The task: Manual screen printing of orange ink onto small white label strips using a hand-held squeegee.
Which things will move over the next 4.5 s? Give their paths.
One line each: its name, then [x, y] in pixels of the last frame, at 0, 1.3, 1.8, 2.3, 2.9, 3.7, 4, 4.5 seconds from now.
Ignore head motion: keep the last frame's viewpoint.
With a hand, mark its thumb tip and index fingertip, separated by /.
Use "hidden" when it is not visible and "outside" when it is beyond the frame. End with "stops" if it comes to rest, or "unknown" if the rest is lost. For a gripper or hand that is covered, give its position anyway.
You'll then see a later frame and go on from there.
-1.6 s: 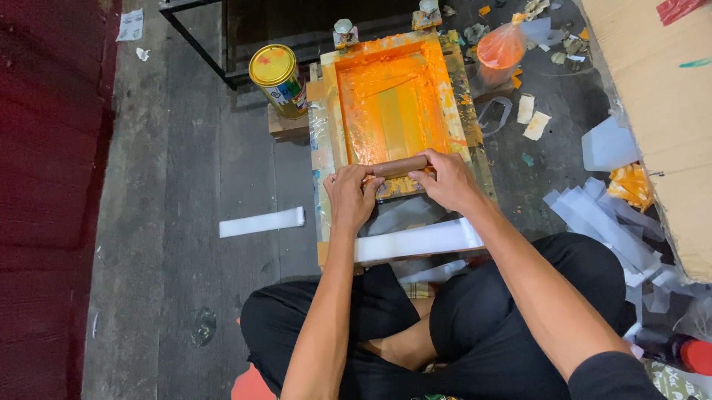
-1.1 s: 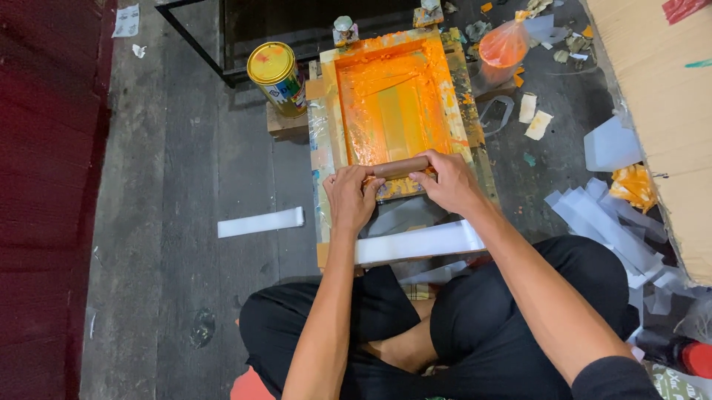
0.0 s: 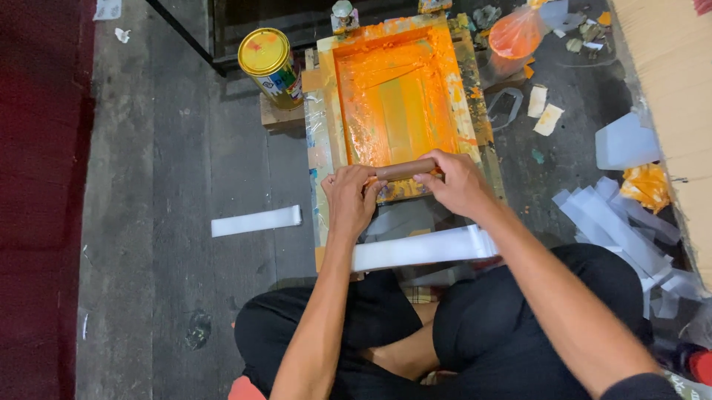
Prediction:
wooden squeegee: [405, 170] [401, 157] [396, 160] [394, 162] [395, 164] [390, 76] [396, 125] [403, 166]
left hand: [381, 181]/[380, 176] [385, 166]/[379, 161] [383, 172]/[371, 170] [382, 174]/[371, 173] [383, 177]/[371, 174] [362, 86]/[365, 75] [373, 135]/[377, 128] [380, 180]/[379, 173]
right hand: [418, 177]/[420, 168] [417, 167]/[416, 152] [410, 169]/[417, 163] [410, 171]/[418, 165] [410, 171]/[416, 162] [405, 80]/[401, 67] [418, 123]/[408, 117] [424, 172]/[423, 167]

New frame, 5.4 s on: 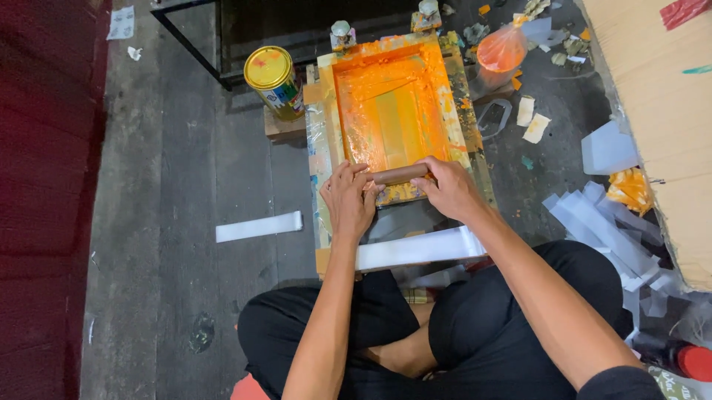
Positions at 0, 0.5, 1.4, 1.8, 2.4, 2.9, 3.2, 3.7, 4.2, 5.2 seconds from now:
wooden squeegee: [399, 174] [378, 77] [399, 132] [400, 163] [394, 168] [391, 165] [389, 152] [371, 43] [386, 75] [388, 174]
left hand: [385, 186]/[377, 182] [363, 129]/[365, 133] [376, 166]/[378, 159] [380, 182]/[376, 183] [377, 183]/[376, 181] [377, 183]/[377, 183] [375, 180]/[376, 181] [358, 100]/[362, 86] [368, 119]/[374, 113] [372, 183]/[372, 184]
right hand: [416, 179]/[416, 174] [409, 120]/[410, 115] [422, 157]/[415, 148] [414, 176]/[416, 171] [413, 176]/[414, 170] [412, 175]/[413, 169] [411, 172]/[413, 169] [399, 90]/[395, 78] [415, 117]/[403, 104] [409, 179]/[410, 170]

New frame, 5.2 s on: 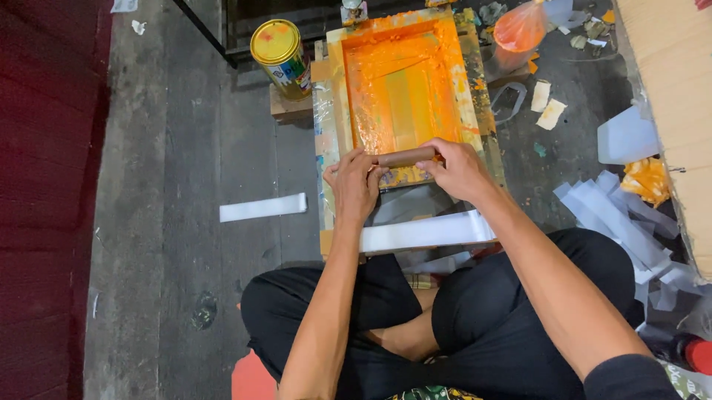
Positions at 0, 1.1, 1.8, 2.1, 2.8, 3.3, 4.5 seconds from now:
wooden squeegee: [405, 158] [466, 120] [456, 123] stops
wooden printing screen with orange ink: [403, 98] [404, 101] [407, 86] [407, 64] [406, 81] [404, 105] [391, 99]
translucent white label strip: hidden hidden [415, 173] [408, 153] [393, 213] [405, 207] [254, 202]
left hand: [382, 168]/[382, 169] [389, 169]/[343, 143] [367, 167]/[314, 129] [347, 127]/[279, 89] [358, 153]/[298, 107] [358, 191]/[331, 155] [224, 203]/[213, 192]
right hand: [421, 164]/[422, 155] [459, 132]/[478, 109] [426, 203]/[430, 204] [412, 197]/[411, 186] [435, 206]/[428, 204] [441, 212]/[426, 202] [291, 192]/[293, 189]

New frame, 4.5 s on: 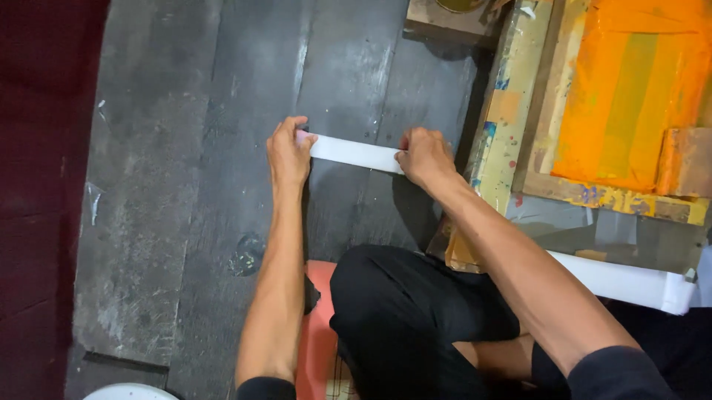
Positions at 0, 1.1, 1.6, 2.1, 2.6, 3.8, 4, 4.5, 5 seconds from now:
wooden printing screen with orange ink: [634, 89] [634, 89] [634, 89] [634, 89] [634, 89] [634, 89] [634, 89] [638, 110] outside
translucent white label strip: [353, 153] [373, 181] stops
translucent white label strip: hidden hidden hidden hidden [599, 299] [639, 282] [637, 279] [624, 266] [610, 188]
left hand: [314, 139]/[306, 120] [415, 169]/[416, 140] [545, 287]/[543, 252] [540, 286]/[543, 263] [587, 301]/[582, 287] [533, 255]/[534, 256] [535, 248]/[532, 238] [506, 212]/[515, 188] [625, 132]/[594, 113]
right hand: [400, 158]/[403, 153] [466, 175]/[463, 154] [589, 293]/[592, 272] [588, 285]/[594, 269] [621, 308]/[626, 318] outside outside outside/[706, 290] [609, 258]/[595, 234]

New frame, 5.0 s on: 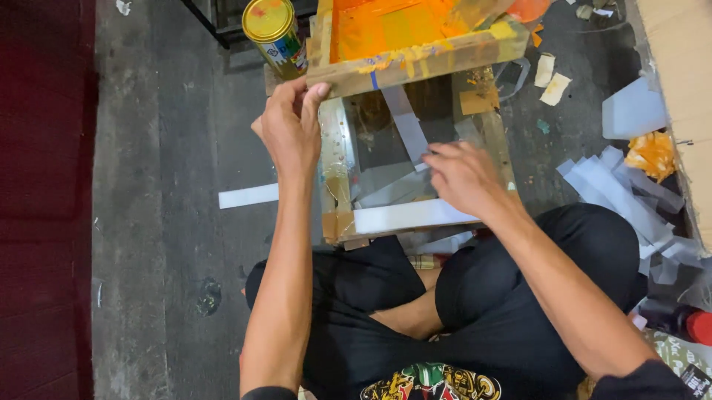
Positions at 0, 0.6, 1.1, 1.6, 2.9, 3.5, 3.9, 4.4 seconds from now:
wooden squeegee: [481, 11] [481, 11] [481, 11] [481, 11] [481, 11] [481, 11] [481, 11] [475, 97]
wooden printing screen with orange ink: [406, 28] [410, 25] [407, 23] [407, 25] [407, 77] stops
left hand: [327, 85]/[315, 83] [329, 76]/[317, 73] [325, 76]/[314, 75] [325, 79]/[313, 78] [364, 170]/[345, 157] [404, 232]/[405, 196] [401, 228]/[403, 202] [370, 146]/[363, 136]
right hand: [436, 173]/[423, 160] [414, 175]/[403, 154] [417, 176]/[409, 152] [418, 177]/[409, 154] [442, 218]/[435, 193] [454, 217]/[445, 197] [457, 221]/[449, 205] [476, 109]/[503, 95]

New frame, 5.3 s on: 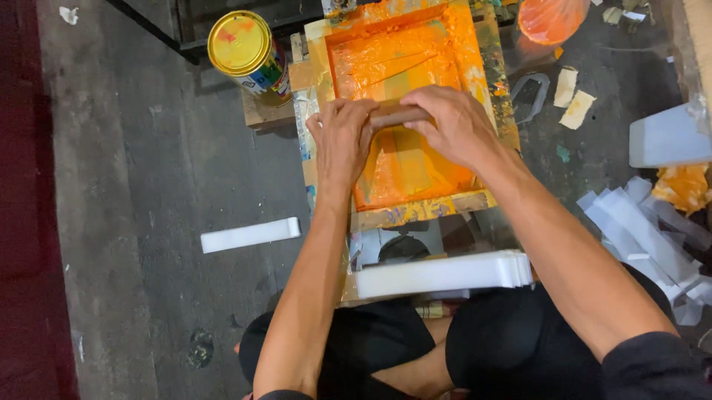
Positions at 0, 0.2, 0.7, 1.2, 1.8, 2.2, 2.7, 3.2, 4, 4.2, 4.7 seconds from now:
wooden squeegee: [398, 114] [403, 162] [410, 207] [412, 205] [418, 198] stops
left hand: [375, 119]/[380, 105] [376, 166]/[383, 149] [391, 218]/[391, 204] [394, 218]/[391, 203] [626, 260]/[628, 205] [674, 283]/[670, 229] [656, 264]/[687, 232] [661, 271]/[622, 321] [667, 275]/[657, 209] [692, 311]/[667, 235] [486, 245]/[509, 190]
right hand: [412, 118]/[404, 107] [421, 166]/[409, 155] [426, 219]/[420, 204] [421, 220]/[421, 194] [657, 299]/[644, 249] [702, 295]/[676, 245] outside/[699, 242] outside/[693, 294] [688, 284]/[659, 244] [694, 271]/[670, 226] [549, 208]/[541, 194]

